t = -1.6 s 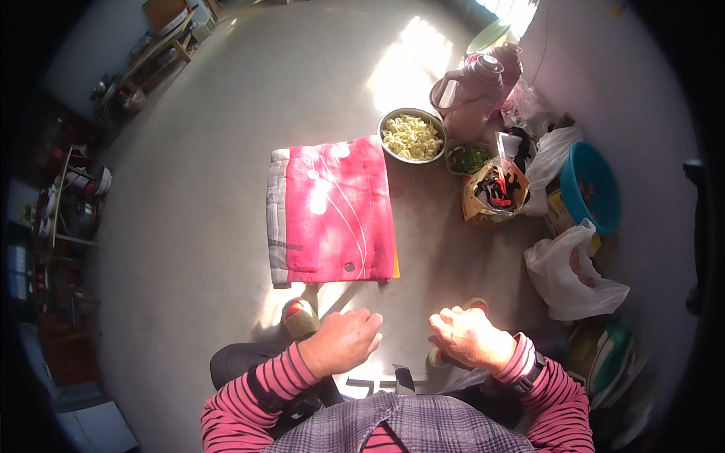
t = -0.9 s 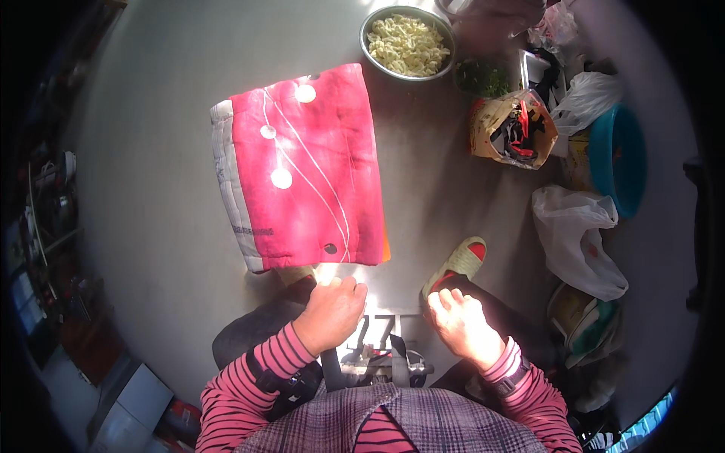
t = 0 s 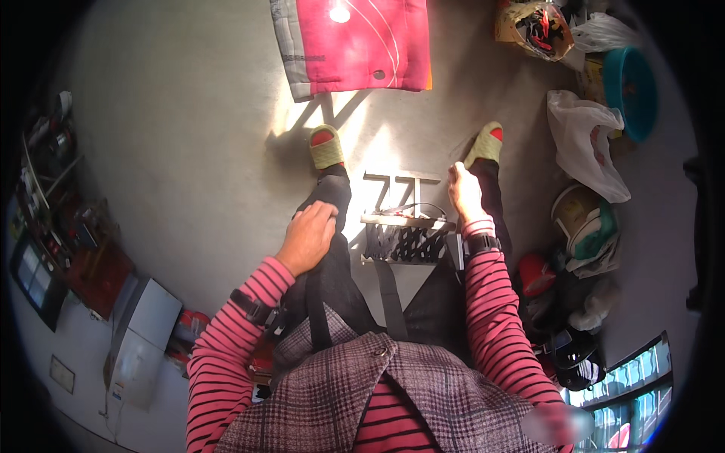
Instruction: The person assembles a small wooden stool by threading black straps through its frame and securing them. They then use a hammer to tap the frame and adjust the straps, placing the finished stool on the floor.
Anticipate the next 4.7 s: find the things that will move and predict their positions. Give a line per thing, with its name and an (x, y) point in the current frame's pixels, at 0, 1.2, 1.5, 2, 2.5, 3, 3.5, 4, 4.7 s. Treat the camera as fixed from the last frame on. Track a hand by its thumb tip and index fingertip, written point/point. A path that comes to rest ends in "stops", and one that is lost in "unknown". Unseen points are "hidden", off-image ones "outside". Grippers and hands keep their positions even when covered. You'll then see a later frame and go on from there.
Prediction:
wooden folding stool with black woven straps: (404, 224) (405, 226) (410, 226) (429, 216) (437, 193) (459, 174) (453, 172) (428, 175) (441, 188)
left hand: (332, 221)/(332, 216) (338, 266)/(341, 263) (337, 265)/(340, 261) (339, 263)/(341, 261) (340, 263)/(342, 261) (341, 264)/(342, 263) (344, 264)/(345, 262) (345, 262)/(345, 260) (343, 255)/(342, 253)
right hand: (451, 173)/(452, 171) (407, 222)/(410, 216) (410, 238)/(412, 234) (414, 269)/(417, 266) (444, 213)/(453, 208) (502, 159)/(509, 154) (481, 170)/(491, 174) (447, 197)/(453, 176) (457, 236)/(464, 221)

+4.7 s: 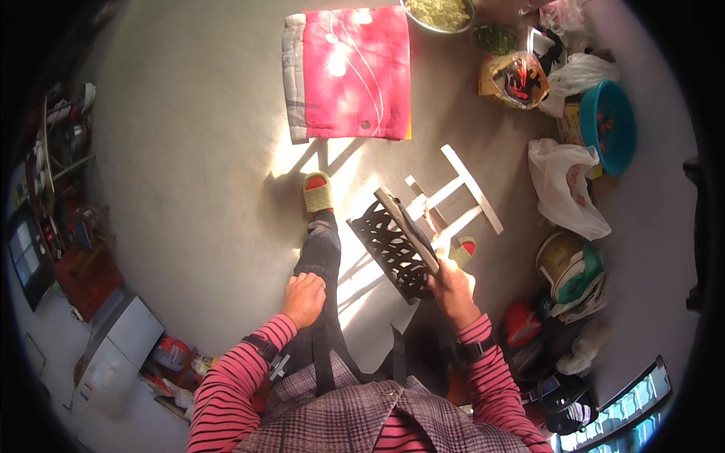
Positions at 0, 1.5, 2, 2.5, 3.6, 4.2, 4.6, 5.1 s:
wooden folding stool with black woven straps: (413, 226) (367, 56) (375, 61) (370, 67) stops
short red ribbon: hidden (395, 69) (395, 69) (394, 84) (397, 78) stops
left hand: (322, 290)/(322, 289) (305, 82)/(307, 80) (377, 83)/(378, 77) (385, 90)/(382, 87) (392, 88)/(387, 85) (396, 84)/(394, 78) (380, 89)/(379, 85) (388, 87)/(383, 86)
right hand: (431, 277)/(438, 261) (312, 137)/(331, 107) (391, 100)/(394, 94) (402, 83)/(403, 86) (406, 86)/(406, 85) (392, 91)/(396, 88) (392, 91)/(396, 91) (393, 88)/(396, 82)

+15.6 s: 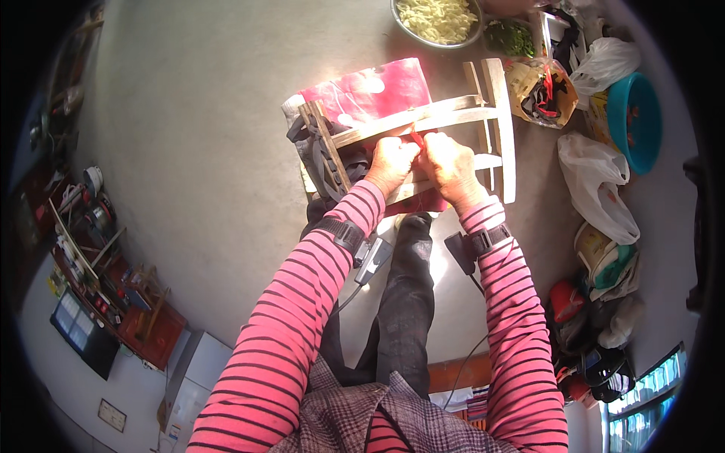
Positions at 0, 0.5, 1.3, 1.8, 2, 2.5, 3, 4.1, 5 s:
wooden folding stool with black woven straps: (387, 129) (387, 129) (387, 129) (387, 129) (387, 129) (387, 129) (399, 140) (389, 144) (416, 147)
short red ribbon: (417, 139) (417, 140) (426, 147) (425, 144) (424, 144) (427, 146) (543, 102) hidden hidden
left hand: (419, 145)/(420, 154) (418, 143)/(418, 154) (422, 147)/(421, 154) (416, 147)/(414, 157) (416, 148)/(415, 157) (415, 147)/(415, 160) (399, 163)/(399, 168) (340, 209)/(339, 211) (351, 172)/(334, 164)
right hand: (422, 154)/(427, 149) (426, 151)/(425, 141) (434, 151)/(435, 145) (444, 144)/(447, 142) (429, 154)/(431, 147) (432, 147)/(440, 146) (564, 130)/(564, 135) (370, 211)/(380, 189) (421, 190)/(440, 178)

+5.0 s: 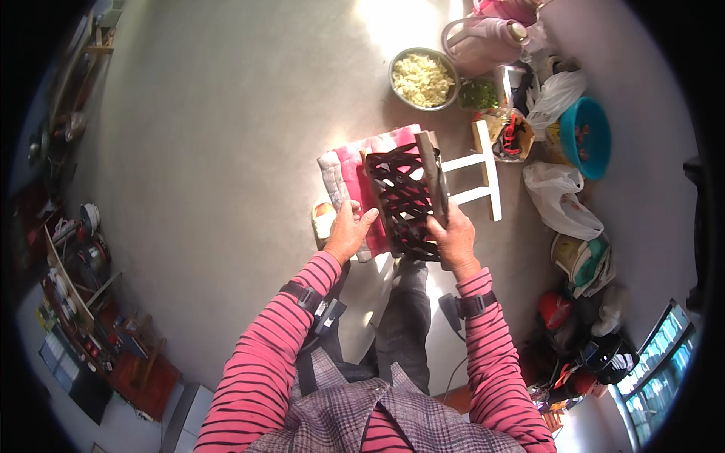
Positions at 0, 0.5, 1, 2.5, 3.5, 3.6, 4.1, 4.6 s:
wooden folding stool with black woven straps: (421, 190) (451, 229) (481, 245) (469, 228) (470, 219) (469, 218) (466, 219) (462, 219)
left hand: (373, 213)/(356, 208) (423, 207)/(418, 217) (468, 218)/(452, 224) (458, 208)/(454, 213) (433, 229)/(461, 200) (433, 229)/(462, 199) (441, 230)/(469, 194) (438, 232)/(467, 194)
right hand: (429, 220)/(441, 210) (474, 251)/(481, 243) (503, 264)/(499, 258) (490, 246)/(483, 247) (467, 253)/(492, 230) (466, 253)/(492, 230) (490, 228)/(494, 229) (486, 222)/(483, 229)

